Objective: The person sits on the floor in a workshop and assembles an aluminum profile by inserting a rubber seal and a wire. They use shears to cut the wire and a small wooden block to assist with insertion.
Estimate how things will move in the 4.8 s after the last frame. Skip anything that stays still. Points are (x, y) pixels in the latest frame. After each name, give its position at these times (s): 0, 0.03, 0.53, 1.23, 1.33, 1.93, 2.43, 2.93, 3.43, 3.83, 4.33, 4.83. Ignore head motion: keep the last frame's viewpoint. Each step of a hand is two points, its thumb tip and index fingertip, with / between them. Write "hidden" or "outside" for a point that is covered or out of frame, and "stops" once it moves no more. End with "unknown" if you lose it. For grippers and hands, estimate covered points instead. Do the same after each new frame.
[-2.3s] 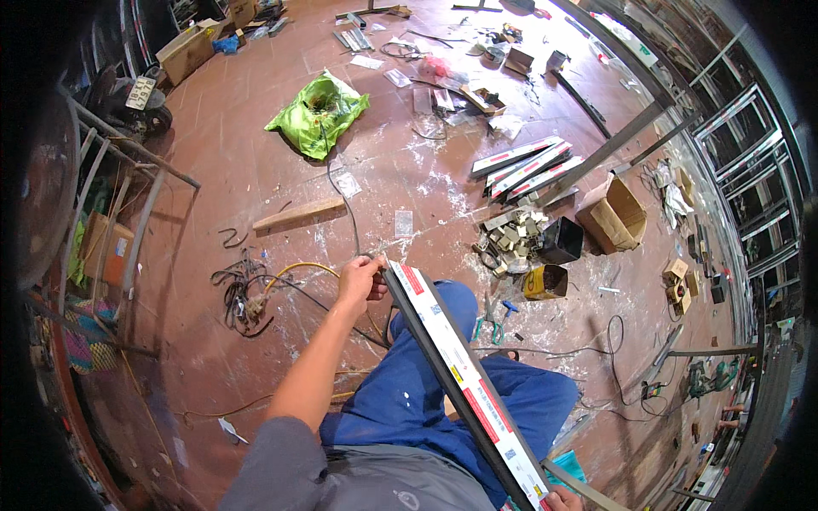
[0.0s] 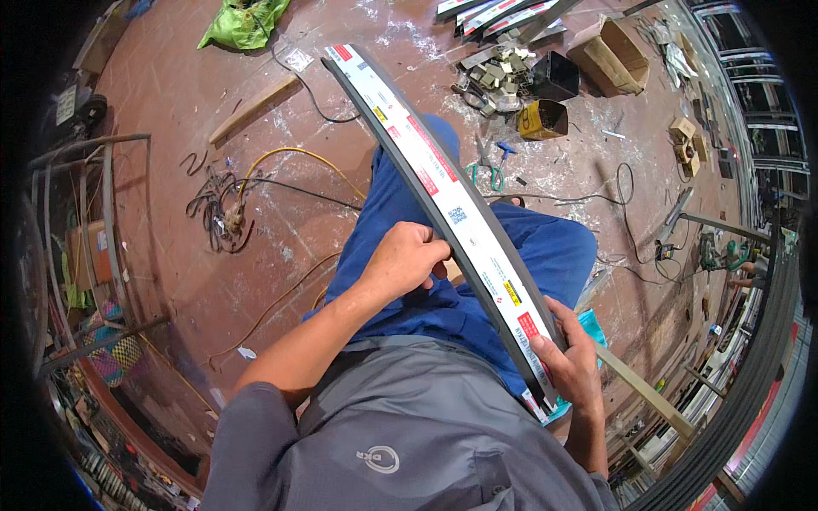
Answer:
dark aluminum profile with white and red film: (450, 204) (451, 206) (448, 203) (448, 196) (453, 197) (449, 204) (451, 209) (464, 230) (486, 250) (495, 253) (489, 241) (442, 218)
long black rubber seal strip: (317, 107) (318, 109) (328, 115) (285, 118) (285, 113) (317, 112) (352, 117) (434, 144) (535, 162) (560, 178) (362, 62) (306, 45)
left hand: (447, 245)/(445, 260) (447, 246)/(445, 261) (453, 246)/(436, 255) (465, 299)/(472, 290) (466, 300)/(470, 291) (465, 308)/(462, 298) (468, 321)/(472, 309) (486, 376)/(491, 367) (511, 397)/(512, 395) (517, 403)/(518, 399) (367, 152)/(341, 135) (356, 99)/(374, 101)
right hand: (534, 337)/(545, 303) (534, 338)/(544, 304) (552, 330)/(551, 305) (557, 336)/(551, 309) (554, 341)/(549, 316) (552, 337)/(546, 312) (554, 334)/(553, 306) (548, 341)/(544, 311) (548, 327)/(542, 301) (554, 324)/(541, 302) (549, 325)/(540, 304) (540, 373)/(535, 345)

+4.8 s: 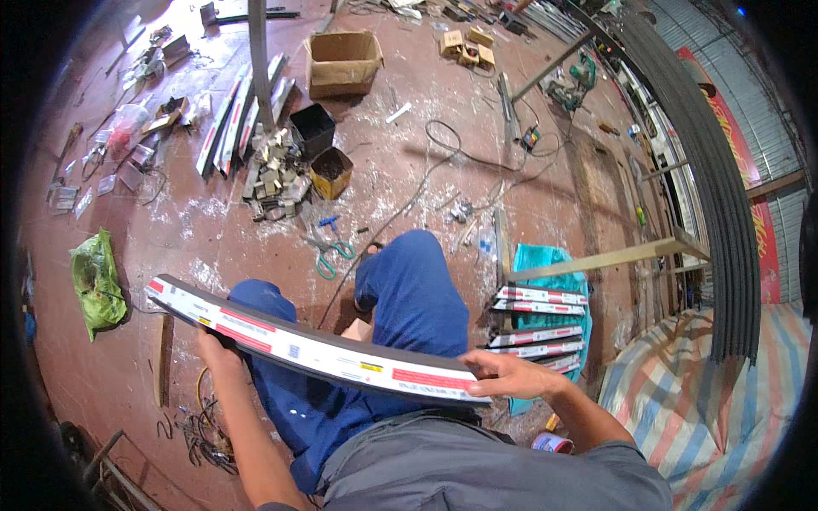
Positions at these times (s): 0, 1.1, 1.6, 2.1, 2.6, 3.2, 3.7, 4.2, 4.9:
dark aluminum profile with white and red film: (302, 353) (306, 342) (299, 344) (293, 343) (297, 346) (266, 337) (267, 340) (274, 345) (274, 343)
long black rubber seal strip: (141, 310) (155, 331) (149, 340) (164, 335) (164, 331) (164, 351) (184, 341) (194, 334) (196, 331)
left hand: (198, 316)/(209, 304) (181, 304)/(187, 307) (180, 308)/(185, 312) (200, 308)/(206, 305) (223, 317)/(231, 324) (337, 376)/(342, 387) (338, 381)/(349, 395) (355, 389)/(363, 403) (361, 396)/(369, 410)
right hand: (468, 390)/(456, 365) (446, 391)/(437, 349) (445, 391)/(435, 348) (426, 399)/(412, 353) (448, 405)/(433, 369) (331, 363)/(330, 332) (354, 372)/(347, 338) (348, 370)/(343, 341) (350, 370)/(343, 345)

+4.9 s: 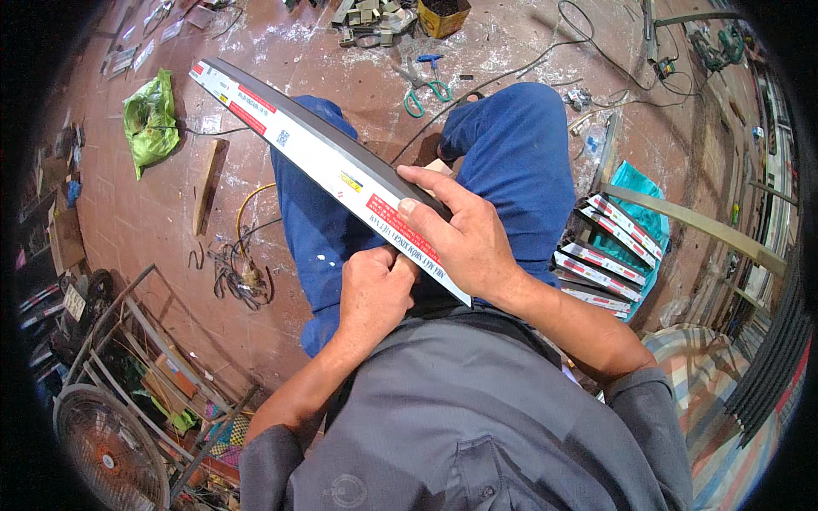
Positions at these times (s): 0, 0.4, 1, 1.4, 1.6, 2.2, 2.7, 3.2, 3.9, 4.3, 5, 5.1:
dark aluminum profile with white and red film: (317, 156) (318, 154) (342, 145) (407, 153) (433, 125) (477, 109) (434, 141) (433, 137) (417, 139) (414, 140) (429, 138) (442, 134)
long black rubber seal strip: (215, 133) (215, 134) (200, 138) hidden hidden hidden hidden hidden (160, 211) (171, 198) (199, 201) (204, 190)
left hand: (412, 249)/(416, 271) (421, 250)/(422, 276) (370, 244)/(373, 245) (343, 184)/(363, 93) (359, 156)/(375, 78) (393, 148)/(422, 60) (441, 175)/(445, 101) (268, 212)/(236, 155) (228, 234)/(231, 232) (232, 230)/(233, 230) (227, 237)/(229, 244) (227, 231)/(231, 233)
right hand: (409, 207)/(409, 175) (412, 205)/(410, 176) (457, 199)/(448, 171) (546, 207)/(522, 166) (678, 168)/(602, 135) (640, 153)/(641, 142) (621, 132)/(608, 125) (629, 127)/(618, 117) (641, 123)/(627, 105) (646, 122)/(624, 103) (631, 120)/(618, 104) (634, 126)/(625, 111)

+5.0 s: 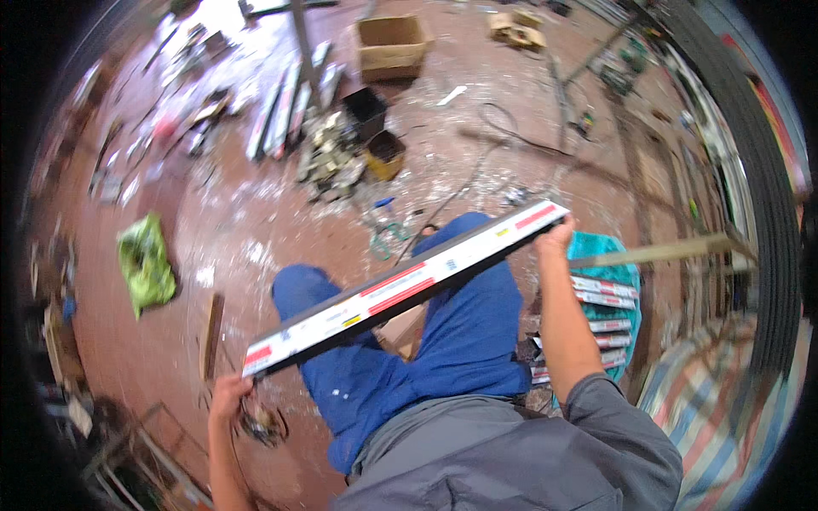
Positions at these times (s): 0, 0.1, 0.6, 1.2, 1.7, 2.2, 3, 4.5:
dark aluminum profile with white and red film: (404, 289) (413, 285) (422, 274) (428, 272) (425, 269) (423, 265) (423, 266) (416, 286)
long black rubber seal strip: (225, 351) (228, 342) (222, 308) (221, 311) (220, 315) (220, 318) (218, 313) (227, 325)
left hand: (251, 380)/(254, 386) (250, 375)/(254, 377) (252, 374)/(253, 371) (261, 369)/(264, 370) (259, 371)/(261, 374) (265, 367)/(268, 358) (254, 367)/(253, 359) (272, 369)/(268, 350)
right hand: (568, 209)/(555, 199) (571, 215)/(560, 204) (555, 223)/(552, 235) (568, 216)/(564, 225) (560, 219)/(569, 210) (573, 206)/(571, 209) (564, 211)/(552, 200) (577, 221)/(573, 218)

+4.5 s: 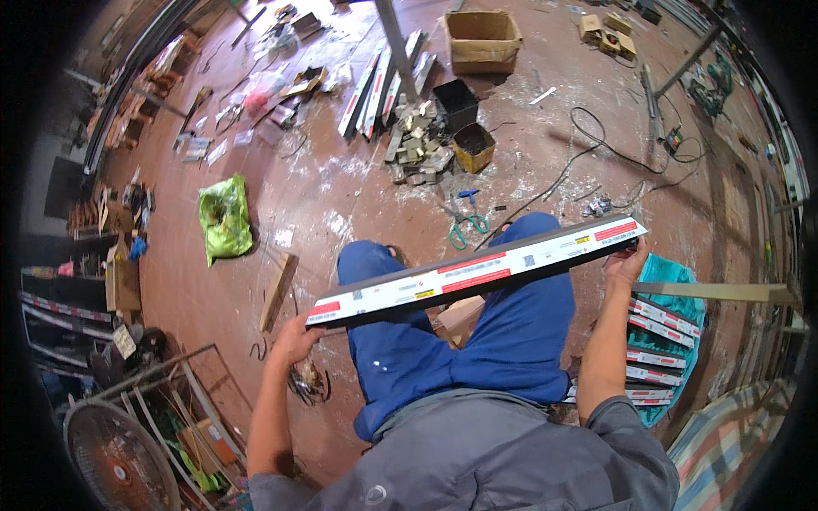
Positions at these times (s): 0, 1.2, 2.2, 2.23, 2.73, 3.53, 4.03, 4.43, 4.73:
dark aluminum profile with white and red film: (476, 275) (472, 206) (450, 166) (452, 166) (442, 162) (430, 181) (426, 177) (415, 164) (421, 173)
green-handled shears: (464, 225) (464, 225) (464, 225) (464, 225) (468, 223) (475, 219) (465, 236) (477, 206) (477, 264)
long black rubber seal strip: (289, 284) (319, 311) (295, 270) stops
left hand: (323, 331)/(324, 314) (436, 351)/(416, 340) (379, 330)/(370, 333) (397, 338)/(385, 341) (404, 248)/(416, 253) (421, 259)/(424, 262) (405, 254)/(419, 257) (400, 236)/(411, 235) (421, 233)/(427, 236)
right hand: (643, 235)/(639, 230) (471, 206)/(467, 204) (453, 160)/(450, 170) (454, 160)/(450, 169) (438, 163)/(441, 165) (461, 242)/(469, 220) (461, 248)/(467, 242) (472, 203)/(474, 214) (492, 260)/(474, 283)

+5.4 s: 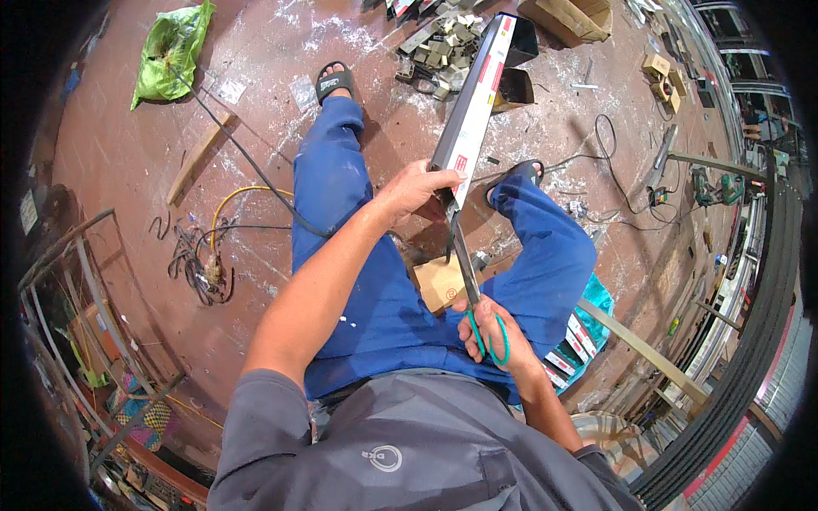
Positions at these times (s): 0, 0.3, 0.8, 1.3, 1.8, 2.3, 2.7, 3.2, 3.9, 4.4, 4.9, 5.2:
dark aluminum profile with white and red film: (476, 105) (475, 103) (474, 105) (473, 104) (474, 104) (474, 106) (474, 106) (474, 109) (468, 97) (464, 86) (367, 2) outside
green-handled shears: (474, 299) (478, 298) (480, 293) (480, 288) (478, 281) (477, 284) (477, 285) (476, 287) (561, 199) (541, 175) (543, 182) (541, 192)
long black rubber seal strip: (266, 181) (269, 182) (270, 182) (269, 184) (267, 181) (269, 182) (268, 184) (267, 181) (258, 161) stops
left hand: (459, 174)/(457, 184) (456, 173)/(460, 182) (456, 175)/(459, 181) (459, 174)/(459, 182) (458, 176)/(455, 184) (459, 176)/(456, 183) (459, 178)/(457, 184) (460, 183)/(460, 186) (445, 177)/(437, 171) (406, 161)/(415, 154) (296, 86)/(314, 88) outside
right hand: (482, 298)/(458, 311) (484, 299)/(462, 310) (480, 292)/(465, 304) (474, 289)/(466, 299) (474, 281)/(466, 296) (471, 282)/(463, 295) (466, 284)/(463, 298) (464, 289)/(460, 298) (574, 191)/(544, 199) (536, 162)/(532, 167) (548, 165)/(538, 168) (542, 172)/(532, 173)

